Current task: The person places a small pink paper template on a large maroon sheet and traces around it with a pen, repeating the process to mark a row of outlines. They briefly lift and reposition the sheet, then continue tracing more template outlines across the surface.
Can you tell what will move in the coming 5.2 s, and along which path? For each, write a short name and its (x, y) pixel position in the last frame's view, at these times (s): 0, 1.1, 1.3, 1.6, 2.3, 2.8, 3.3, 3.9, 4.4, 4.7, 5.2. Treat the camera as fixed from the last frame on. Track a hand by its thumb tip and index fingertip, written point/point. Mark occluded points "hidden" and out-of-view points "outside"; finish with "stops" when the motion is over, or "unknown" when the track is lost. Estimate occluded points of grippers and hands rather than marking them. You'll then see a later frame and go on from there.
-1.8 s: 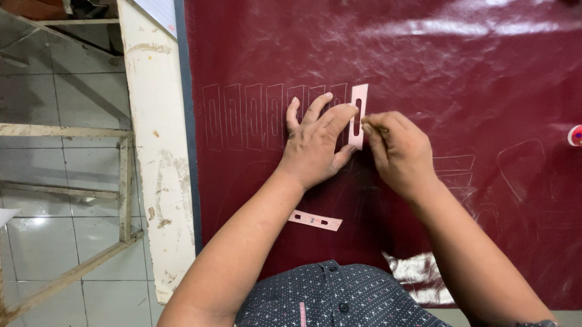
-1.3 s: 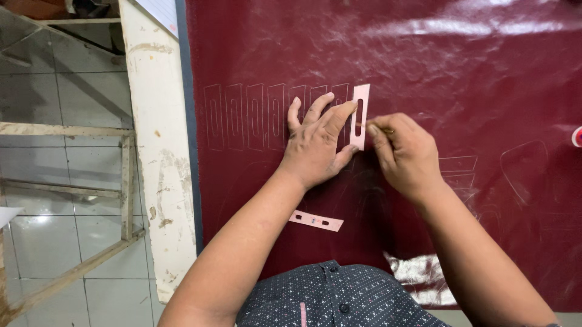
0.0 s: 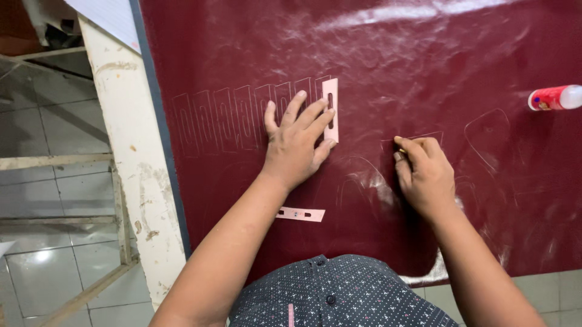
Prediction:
pink paper template with long slot: (331, 110) (344, 111) (344, 110) (344, 111) (345, 111) stops
thin gold pen: (401, 151) (358, 134) (358, 134) (359, 135) (366, 130) (360, 132) (420, 88) (386, 111) (362, 127) stops
left hand: (334, 144)/(333, 112) (330, 137)/(342, 116) (325, 134)/(341, 115) (327, 133)/(341, 115) (325, 132)/(341, 116) (339, 137)/(340, 115) (342, 140)/(345, 120) (343, 140)/(344, 120) (330, 135)/(344, 114) (333, 135)/(341, 113) (341, 136)/(343, 112)
right hand: (398, 152)/(398, 139) (353, 141)/(351, 116) (353, 141)/(351, 116) (353, 144)/(351, 117) (360, 141)/(359, 115) (352, 145)/(352, 115) (406, 93)/(399, 95) (376, 84)/(374, 84) (356, 141)/(355, 115) stops

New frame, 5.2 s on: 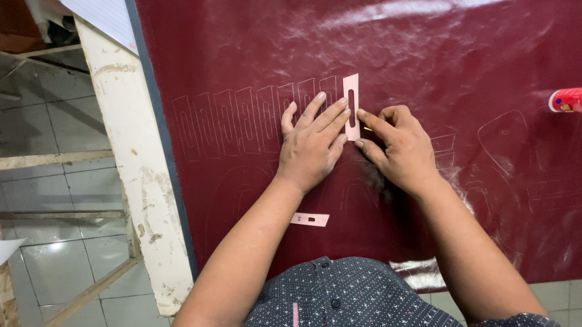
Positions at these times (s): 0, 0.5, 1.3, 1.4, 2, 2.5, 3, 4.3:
thin gold pen: (368, 129) (370, 129) (368, 94) (367, 94) (364, 112) (386, 87) (359, 91) (371, 114)
left hand: (345, 138)/(348, 112) (348, 140)/(349, 113) (349, 139)/(351, 119) (349, 141)/(350, 120) (348, 139)/(350, 116) (349, 138)/(350, 118) (349, 139)/(351, 117) (352, 140)/(355, 123)
right hand: (358, 146)/(360, 113) (368, 141)/(364, 113) (360, 98)/(363, 91) (357, 97)/(361, 92) (360, 136)/(359, 94) (372, 94)/(369, 84) (349, 99)/(354, 96) (368, 118)/(372, 111)

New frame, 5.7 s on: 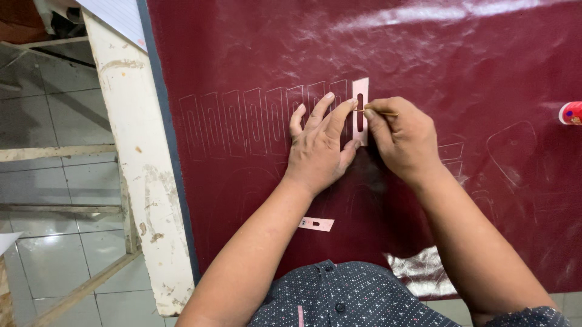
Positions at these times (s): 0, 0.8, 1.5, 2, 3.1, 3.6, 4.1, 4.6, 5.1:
pink paper template with long slot: (360, 112) (360, 112) (367, 110) (377, 109) (380, 109) stops
thin gold pen: (377, 112) (378, 98) (414, 114) (395, 130) (397, 131) (397, 133) (420, 101) (393, 101) (404, 76)
left hand: (358, 143)/(352, 99) (358, 143)/(353, 99) (366, 143)/(365, 97) (363, 128)/(371, 93) (373, 135)/(376, 112) (376, 140)/(377, 112) (377, 143)/(380, 119) stops
right hand: (369, 112)/(370, 108) (371, 101)/(376, 96) (418, 121)/(410, 106) (385, 143)/(390, 115) (393, 142)/(389, 115) (390, 143)/(389, 116) (412, 108)/(409, 96) (389, 101)/(392, 94) (395, 75)/(399, 73)

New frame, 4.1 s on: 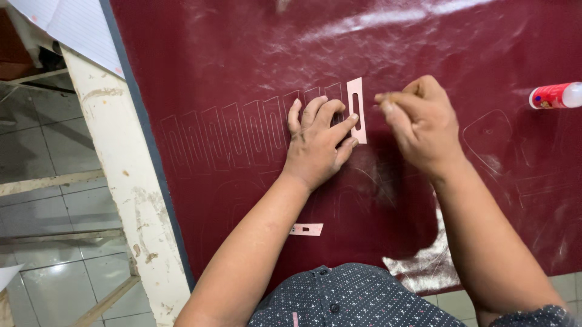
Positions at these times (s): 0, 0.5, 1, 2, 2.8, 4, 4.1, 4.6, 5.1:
pink paper template with long slot: (356, 111) (358, 111) (358, 112) (359, 112) (359, 112) (359, 113) (360, 113) (360, 114) (377, 111)
thin gold pen: (391, 100) (365, 102) (373, 77) (386, 147) (380, 145) (381, 109) (377, 98) (413, 104) (399, 130)
left hand: (356, 143)/(356, 120) (357, 143)/(358, 121) (356, 143)/(356, 123) (356, 142)/(354, 131) (359, 149)/(353, 132) (359, 144)/(352, 99) (359, 144)/(351, 99) (360, 144)/(351, 100) (378, 143)/(371, 97)
right hand: (384, 107)/(380, 95) (362, 102)/(364, 96) (364, 77)/(368, 74) (381, 148)/(385, 144) (369, 147)/(372, 142) (375, 109)/(378, 106) (372, 98)/(376, 94) (403, 104)/(399, 103) (389, 140)/(390, 114)

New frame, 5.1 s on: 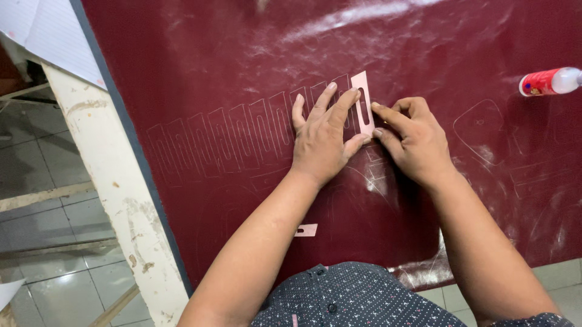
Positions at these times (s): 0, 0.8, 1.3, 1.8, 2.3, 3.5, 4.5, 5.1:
thin gold pen: (386, 123) (386, 126) (386, 125) (393, 121) (389, 94) (387, 99) (388, 136) (391, 113)
left hand: (365, 138)/(355, 92) (363, 133)/(361, 106) (364, 132)/(360, 104) (364, 133)/(365, 109) (365, 135)/(364, 112) (365, 135)/(366, 114) (369, 140)/(363, 122) (369, 140)/(358, 90)
right hand: (377, 134)/(376, 107) (378, 134)/(375, 108) (377, 133)/(374, 106) (388, 129)/(383, 106) (386, 93)/(385, 90) (386, 98)/(391, 96) (380, 135)/(382, 132) (383, 113)/(384, 110)

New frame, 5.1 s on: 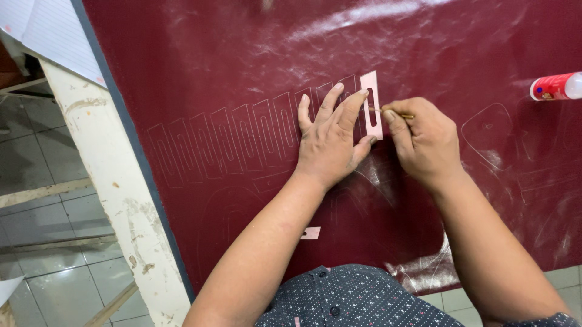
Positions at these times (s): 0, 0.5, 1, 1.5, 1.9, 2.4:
thin gold pen: (396, 114) (395, 98) (403, 104) (464, 204) (470, 225) hidden
left hand: (372, 140)/(363, 89) (374, 139)/(362, 89) (374, 138)/(359, 89) (354, 146)/(355, 108) (361, 237)/(369, 209) (360, 234)/(367, 206)
right hand: (387, 113)/(388, 110) (388, 96)/(391, 94) (394, 103)/(396, 103) (454, 206)/(462, 191) (461, 221)/(470, 207) (463, 229)/(470, 211)

